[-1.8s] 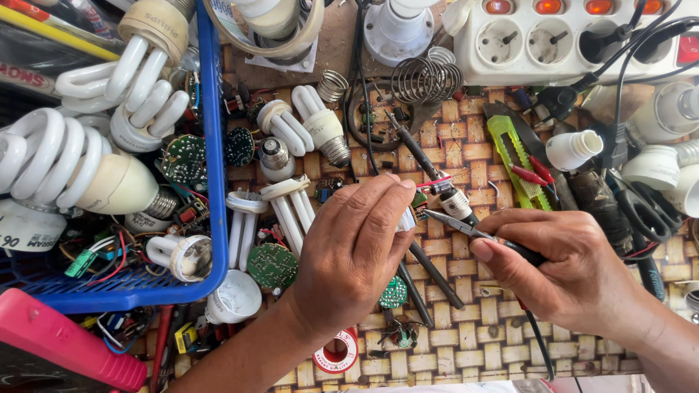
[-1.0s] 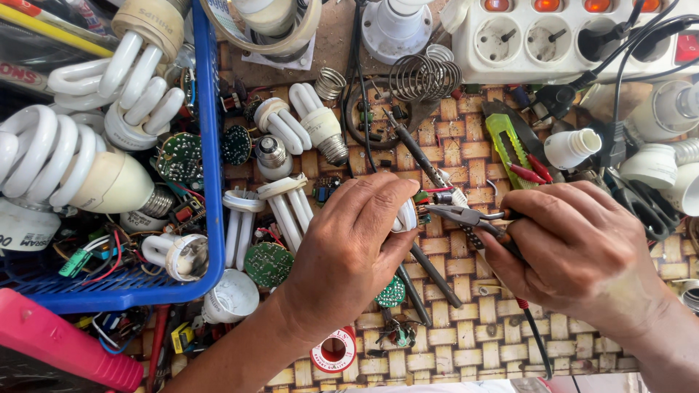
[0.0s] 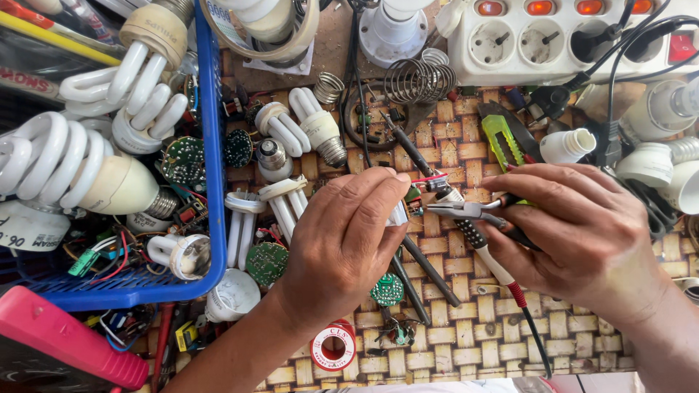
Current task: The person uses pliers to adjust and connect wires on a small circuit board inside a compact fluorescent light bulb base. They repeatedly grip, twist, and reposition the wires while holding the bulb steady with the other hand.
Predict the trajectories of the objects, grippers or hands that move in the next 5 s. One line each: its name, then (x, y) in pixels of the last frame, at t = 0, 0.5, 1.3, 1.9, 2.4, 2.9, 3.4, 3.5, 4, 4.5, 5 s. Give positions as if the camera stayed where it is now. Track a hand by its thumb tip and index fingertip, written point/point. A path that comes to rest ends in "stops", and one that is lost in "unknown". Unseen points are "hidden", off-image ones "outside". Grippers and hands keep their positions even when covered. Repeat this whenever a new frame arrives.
needle-nose pliers with black handles: (472, 211) (460, 221) (461, 220) (460, 212) (459, 210) (503, 205) (484, 203) (488, 198) (466, 204) (484, 207) (474, 214)
white spiral CFL bulb with exposed circuit board: (401, 210) (407, 217) (408, 214) (405, 210) (404, 209) (402, 221) (416, 233) (416, 233) (420, 244) (399, 214) (399, 214)
left hand: (408, 211)/(404, 180) (412, 212)/(415, 186) (407, 215)/(412, 186) (408, 210)/(407, 181) (408, 211)/(404, 181) (441, 242)/(420, 188) (447, 263)/(443, 207) (448, 260)/(445, 207) (454, 270)/(442, 212) (417, 218)/(405, 181) (417, 219)/(403, 181)
right hand: (485, 226)/(502, 220) (474, 234)/(487, 223) (475, 237)/(491, 235) (475, 229)/(495, 221) (475, 231)/(488, 220) (492, 235)/(485, 209) (497, 232)/(482, 226) (479, 241)/(500, 221) (466, 243)/(474, 227) (496, 218)/(512, 212) (483, 222)/(502, 219)

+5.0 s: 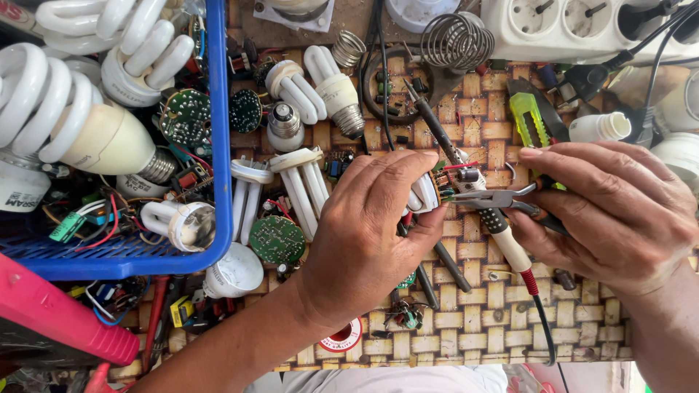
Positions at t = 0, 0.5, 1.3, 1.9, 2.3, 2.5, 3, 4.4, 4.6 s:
needle-nose pliers with black handles: (501, 199) (499, 207) (487, 195) (506, 194) (494, 202) (490, 207) (505, 193) (503, 203) (513, 199)
left hand: (441, 201)/(434, 157) (440, 204)/(437, 160) (439, 206)/(436, 165) (438, 199)/(435, 162) (439, 201)/(437, 166) (439, 200)/(439, 169) (455, 217)/(446, 166) (445, 202)/(437, 163) (450, 208)/(440, 166)
right hand: (512, 207)/(530, 205) (506, 218)/(528, 213) (508, 207)/(533, 211) (521, 207)/(533, 201) (505, 213)/(520, 205) (500, 221)/(528, 221) (519, 206)/(531, 201) (517, 215)/(528, 211) (521, 215)/(525, 203)

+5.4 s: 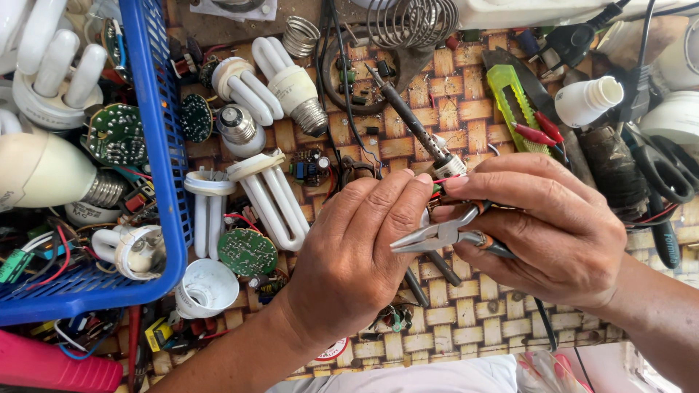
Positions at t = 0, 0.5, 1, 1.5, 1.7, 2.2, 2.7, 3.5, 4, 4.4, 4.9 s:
needle-nose pliers with black handles: (448, 233) (433, 194) (441, 181) (479, 162) (485, 178) (464, 179) (464, 183) (456, 182) (613, 103) (461, 180) (456, 181)
white spiral CFL bulb with exposed circuit board: (425, 207) (431, 220) (429, 221) (422, 214) (408, 202) (387, 182) stops
left hand: (432, 225)/(426, 178) (435, 218)/(427, 198) (440, 227)/(428, 187) (428, 218)/(423, 180) (423, 205)/(410, 166) (402, 178)/(385, 143) (399, 179)/(388, 145) (405, 181)/(390, 146) (405, 190)/(388, 151) (403, 184)/(380, 146) (405, 185)/(383, 149)
right hand: (457, 242)/(449, 214) (450, 226)/(448, 205) (455, 221)/(459, 201) (472, 200)/(478, 185) (502, 203)/(507, 180) (477, 193)/(499, 182) (476, 195)/(493, 188) (469, 197)/(485, 188) (591, 121)/(566, 142) (474, 198)/(485, 184) (469, 196)/(490, 189)

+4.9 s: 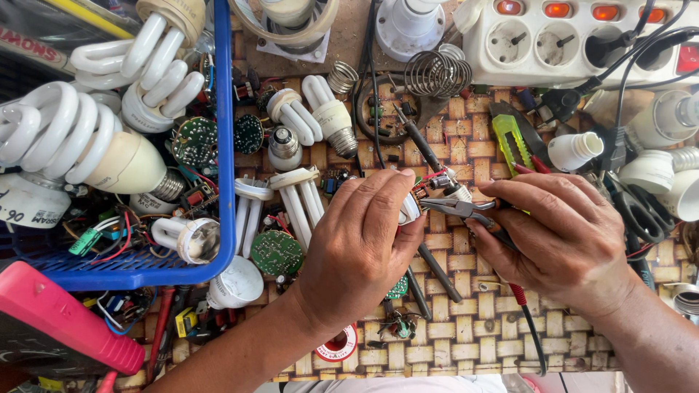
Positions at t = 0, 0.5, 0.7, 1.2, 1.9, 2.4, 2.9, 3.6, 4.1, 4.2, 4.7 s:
needle-nose pliers with black handles: (464, 209) (462, 210) (464, 212) (538, 188) (472, 210) (469, 211) (463, 213) (467, 220) (470, 219) (471, 219) (474, 223)
white spiral CFL bulb with exposed circuit board: (408, 206) (410, 207) (412, 209) (412, 212) (412, 208) (412, 209) (408, 205) (413, 200) (420, 202) (422, 203) (426, 208)
left hand: (423, 208)/(408, 175) (424, 206)/(410, 177) (425, 212)/(410, 177) (424, 216)/(410, 180) (425, 209)/(410, 176) (427, 212)/(412, 177) (420, 207)/(404, 176) (420, 209)/(409, 172) (422, 204)/(422, 174) (424, 200)/(424, 176) (425, 202)/(432, 183)
right hand: (475, 222)/(493, 218) (471, 224)/(489, 215) (473, 225)/(488, 221) (528, 195)/(531, 213) (484, 223)/(492, 215) (480, 224)/(495, 219) (475, 228)/(492, 233) (478, 233)/(479, 266) (487, 225)/(499, 269) (489, 226)/(492, 261) (494, 231)/(494, 265)

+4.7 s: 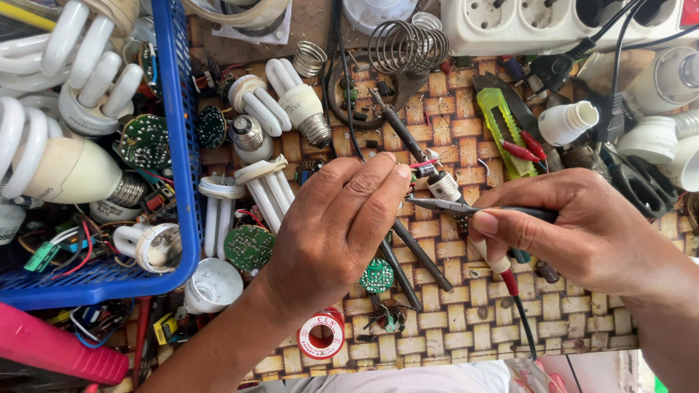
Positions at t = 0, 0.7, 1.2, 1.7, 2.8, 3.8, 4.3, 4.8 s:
needle-nose pliers with black handles: (459, 209) (456, 212) (462, 211) (462, 209) (461, 210) (458, 209) (510, 160) (487, 188)
white spiral CFL bulb with exposed circuit board: (401, 198) (403, 189) (402, 192) (401, 194) (401, 192) (391, 202) (402, 205) (420, 226)
left hand: (400, 191)/(405, 170) (399, 188)/(398, 172) (405, 188)/(407, 175) (406, 186)/(410, 174) (397, 192)/(402, 171) (396, 197)/(398, 168) (426, 223)/(419, 169) (446, 250)/(438, 191)
right hand: (479, 216)/(482, 252) (484, 217)/(503, 261) (483, 220)/(480, 246) (485, 217)/(488, 247) (477, 219)/(487, 251) (483, 227)/(486, 253) (468, 229)/(480, 175) (457, 231)/(460, 202)

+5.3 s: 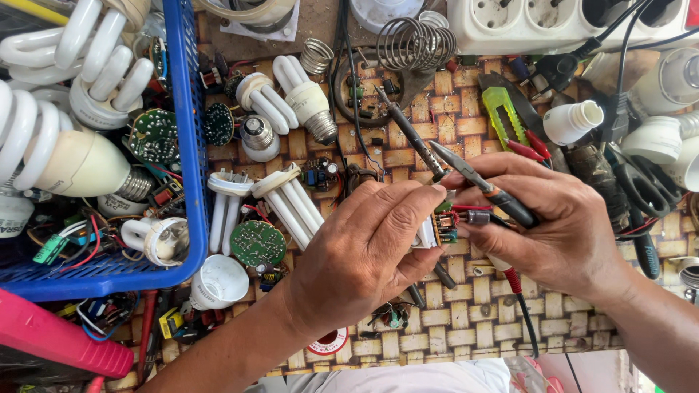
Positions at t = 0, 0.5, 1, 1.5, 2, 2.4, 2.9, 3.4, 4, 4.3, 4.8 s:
needle-nose pliers with black handles: (481, 182) (485, 205) (472, 212) (473, 213) (470, 210) (492, 175) (485, 205) (454, 198) (453, 196) (452, 201) (440, 203)
white spiral CFL bulb with exposed circuit board: (430, 229) (410, 207) (417, 203) (420, 202) (415, 203) (404, 199) (402, 200) (385, 196) (385, 195) (383, 193) (379, 191)
left hand: (442, 243)/(437, 189) (419, 223)/(412, 165) (412, 202)/(417, 166) (420, 207)/(418, 167) (420, 205)/(412, 166) (411, 207)/(398, 162) (420, 207)/(401, 165) (406, 194)/(386, 158) (406, 195)/(384, 157) (402, 194)/(381, 156) (398, 189)/(373, 155)
right hand: (460, 230)/(454, 202) (497, 221)/(510, 207) (481, 226)/(499, 213) (486, 228)/(510, 221) (483, 225)/(501, 211) (502, 187)/(525, 182) (485, 228)/(500, 209) (462, 216)/(480, 198) (462, 219)/(481, 203) (461, 222)/(484, 210) (454, 228)/(468, 223)

